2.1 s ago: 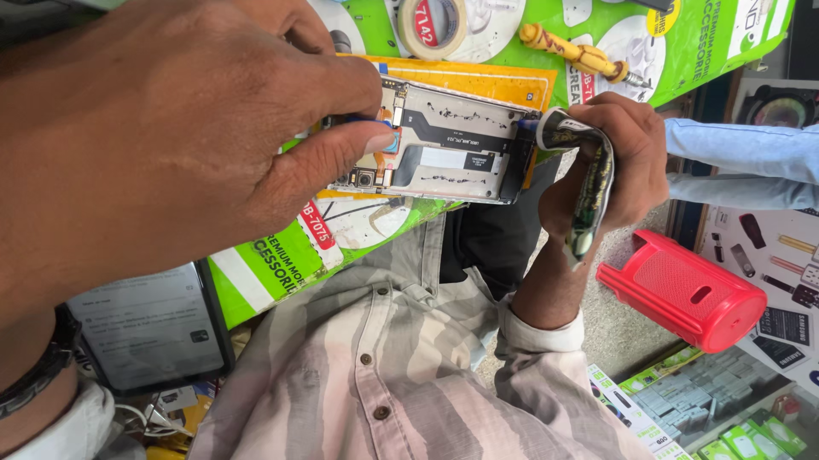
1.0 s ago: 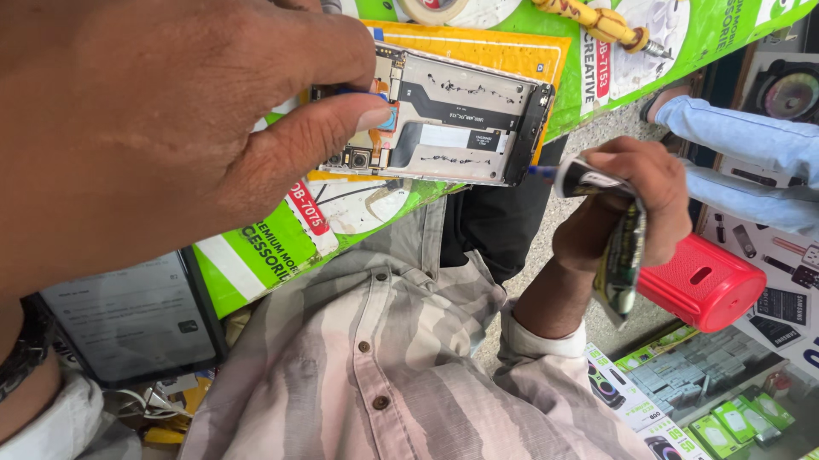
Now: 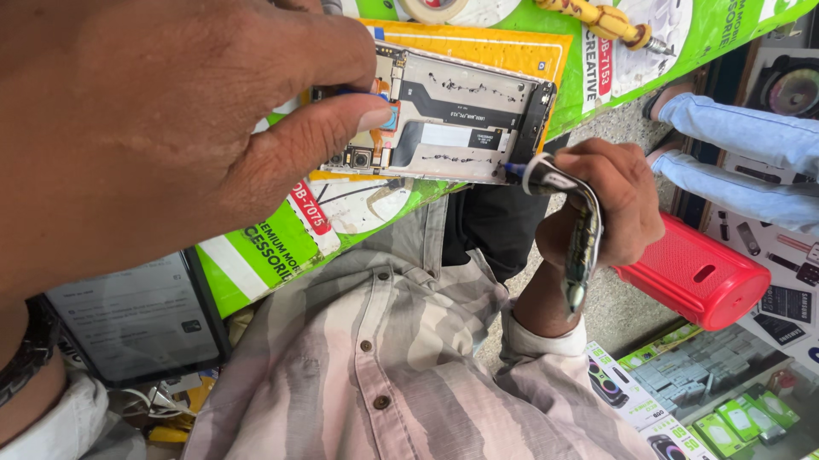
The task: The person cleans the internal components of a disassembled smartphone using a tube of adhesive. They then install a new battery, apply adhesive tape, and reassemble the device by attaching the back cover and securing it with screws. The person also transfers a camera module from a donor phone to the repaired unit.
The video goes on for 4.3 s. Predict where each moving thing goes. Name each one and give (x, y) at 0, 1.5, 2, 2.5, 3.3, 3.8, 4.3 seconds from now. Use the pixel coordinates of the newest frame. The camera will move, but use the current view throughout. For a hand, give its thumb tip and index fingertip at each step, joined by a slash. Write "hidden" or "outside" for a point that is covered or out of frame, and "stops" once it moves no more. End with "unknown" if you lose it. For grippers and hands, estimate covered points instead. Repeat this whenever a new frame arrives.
black and yellow adhesive tube: (582, 215) (551, 209) (551, 231) (547, 213) (564, 200) (621, 183) (678, 135)
opened smartphone chassis: (435, 118) (422, 116) (426, 109) (424, 109) (422, 106) stops
left hand: (371, 123)/(345, 116) (399, 130)/(338, 127) (372, 121)/(321, 126) (372, 119)/(303, 115) (387, 124)/(315, 126) (381, 122)/(317, 120) (373, 119)/(321, 115)
right hand: (572, 158)/(575, 160) (507, 152)/(522, 142) (516, 186)/(514, 172) (473, 168)/(499, 156) (512, 166)/(514, 144) (575, 142)/(556, 111) (671, 107)/(607, 40)

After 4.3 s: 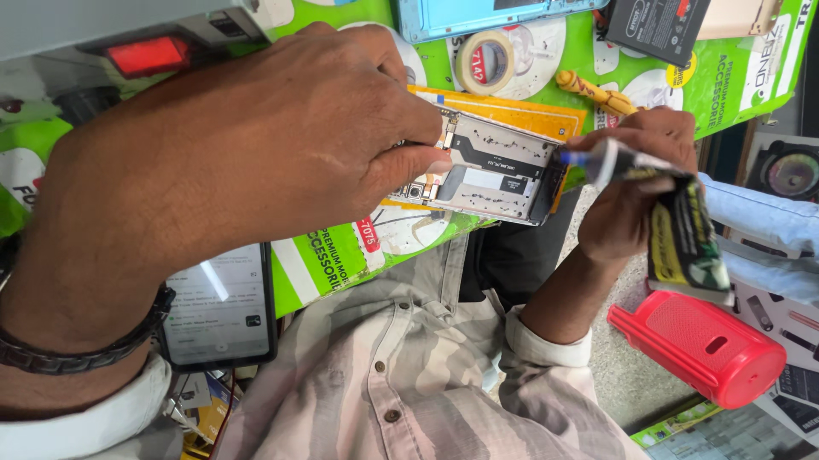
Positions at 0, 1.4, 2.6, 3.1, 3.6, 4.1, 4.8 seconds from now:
black and yellow adhesive tube: (669, 198) (541, 151) (548, 254) (582, 263) (610, 265) (604, 262) (612, 246)
left hand: (438, 169)/(392, 164) (440, 175)/(384, 170) (454, 186)/(395, 169) (427, 184)/(401, 171) (410, 178)/(377, 173) (429, 178)/(396, 170) (420, 178)/(390, 172)
right hand: (662, 176)/(612, 125) (499, 122)/(525, 94) (519, 214)/(534, 207) (572, 226)/(577, 220) (601, 231)/(602, 219) (592, 226)/(599, 216) (600, 205)/(608, 196)

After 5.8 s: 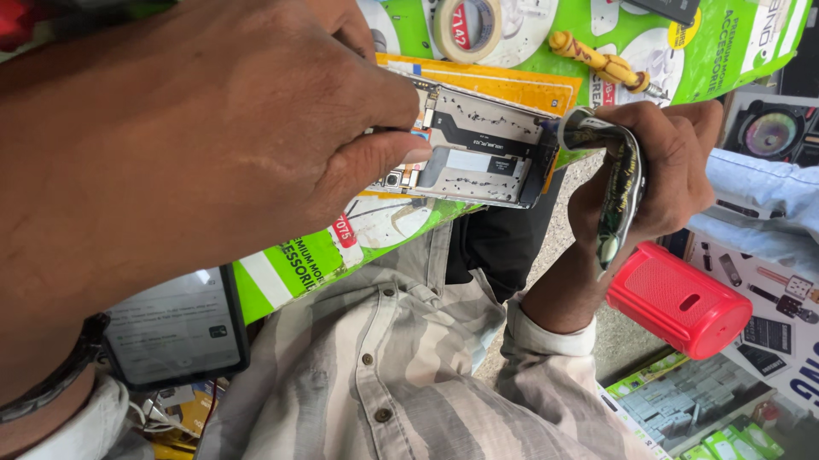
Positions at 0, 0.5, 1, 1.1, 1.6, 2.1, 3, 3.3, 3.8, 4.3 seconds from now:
black and yellow adhesive tube: (623, 162) (602, 155) (593, 151) (580, 146) (562, 141) (623, 147) (621, 187) (625, 192) (623, 195) (634, 185)
blue tube cap with pin: hidden hidden hidden hidden hidden hidden (575, 101) (576, 116) (568, 127) (518, 98)
opened smartphone chassis: (453, 142) (447, 146) (453, 150) (454, 149) (453, 150) (457, 144) (490, 132) stops
left hand: (416, 166)/(387, 143) (414, 162)/(363, 154) (411, 168)/(361, 155) (418, 162)/(356, 153) (403, 165)/(346, 162) (415, 170)/(380, 139) (541, 139)/(620, 53) (540, 151)/(613, 74) (535, 147)/(598, 92) (482, 139)/(521, 71)
right hand: (613, 126)/(621, 103) (584, 111)/(594, 93) (580, 103)/(584, 85) (563, 103)/(576, 81) (531, 102)/(549, 76) (613, 102)/(612, 80) (608, 161)/(633, 95) (611, 164)/(608, 107) (600, 158)/(603, 116) (628, 154)/(610, 111)

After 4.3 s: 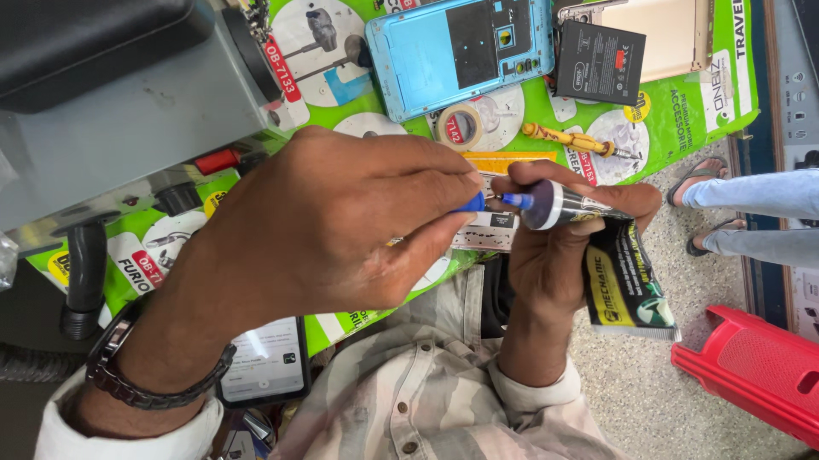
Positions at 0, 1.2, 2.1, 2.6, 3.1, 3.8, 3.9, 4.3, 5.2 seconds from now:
black and yellow adhesive tube: (610, 247) (601, 227) (552, 227) hidden hidden hidden hidden hidden hidden
blue tube cap with pin: (471, 203) (477, 203) (447, 207) hidden hidden hidden hidden hidden hidden
opened smartphone chassis: (461, 230) (461, 230) (461, 230) (461, 230) (461, 230) (452, 223) (448, 223) (441, 221) (435, 220)
black phone battery: (599, 63) (599, 63) (599, 63) (599, 63) (599, 63) (564, 180) (522, 218) (500, 219) (490, 216)
left hand: (457, 226)/(467, 191) (456, 252)/(454, 197) (437, 234)/(406, 213) (446, 217)/(457, 120) (383, 249)/(433, 132) (395, 257)/(417, 193) (399, 257)/(415, 198) (390, 244)/(409, 208) (396, 212)/(395, 208)
right hand: (595, 224)/(584, 194) (548, 205)/(562, 180) (503, 200)/(552, 170) unknown

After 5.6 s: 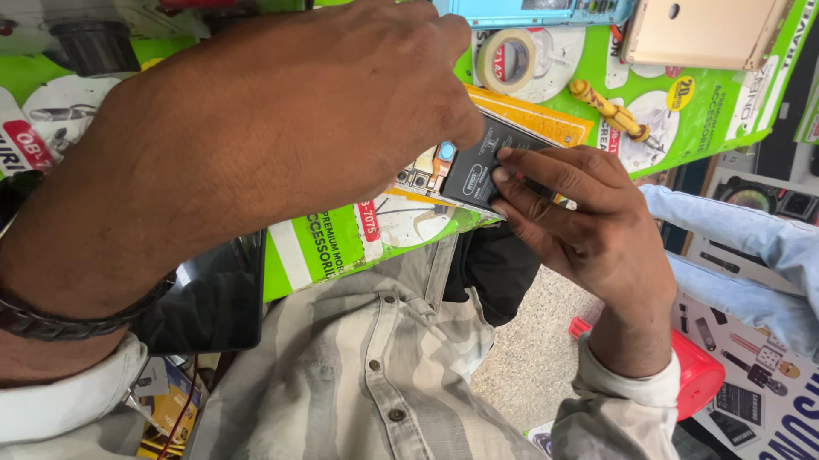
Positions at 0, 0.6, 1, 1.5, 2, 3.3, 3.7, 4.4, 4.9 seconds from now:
opened smartphone chassis: (461, 158) (453, 156) (469, 160) (446, 169) (447, 160) (496, 155) (419, 162) (510, 158) (502, 170)
black phone battery: (502, 167) (498, 174) (502, 177) (466, 164) (489, 159) (546, 179) (537, 180) (522, 180) (522, 180)
left hand: (404, 137)/(427, 128) (382, 139)/(406, 139) (418, 133)/(410, 130) (409, 140)/(394, 130) (405, 138)/(384, 136) (415, 160)/(413, 144) (322, 197)/(355, 156) (361, 150)/(449, 106) (376, 162)/(435, 98)
right hand: (503, 212)/(499, 184) (497, 212)/(489, 190) (508, 141)/(496, 102) (494, 153)/(480, 117) (527, 141)/(488, 106) (517, 167)/(498, 118) (427, 178)/(425, 152) (578, 174)/(578, 162) (546, 120)/(563, 82)

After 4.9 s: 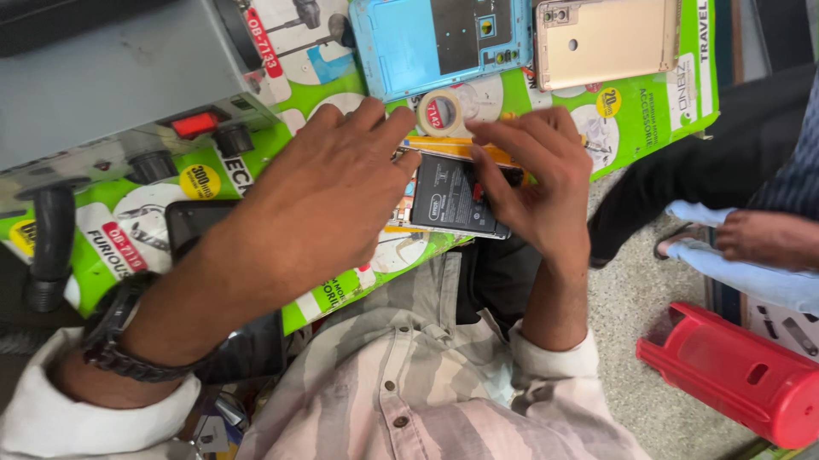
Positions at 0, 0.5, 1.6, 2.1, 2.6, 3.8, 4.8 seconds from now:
roll of white tape: (439, 114) (441, 109) (463, 143) (473, 161) (450, 171) (450, 181) (417, 194)
left hand: (359, 212)/(390, 161) (443, 156)/(438, 86) (444, 166)/(480, 117) (459, 176)/(475, 137) (436, 164)/(484, 125) (455, 176)/(457, 157) (472, 206)/(437, 165)
right hand: (483, 154)/(480, 126) (460, 137)/(460, 119) (460, 169)/(489, 137) (476, 166)/(507, 143) (456, 197)/(489, 158) (483, 178)/(493, 170) (514, 179)/(506, 173)

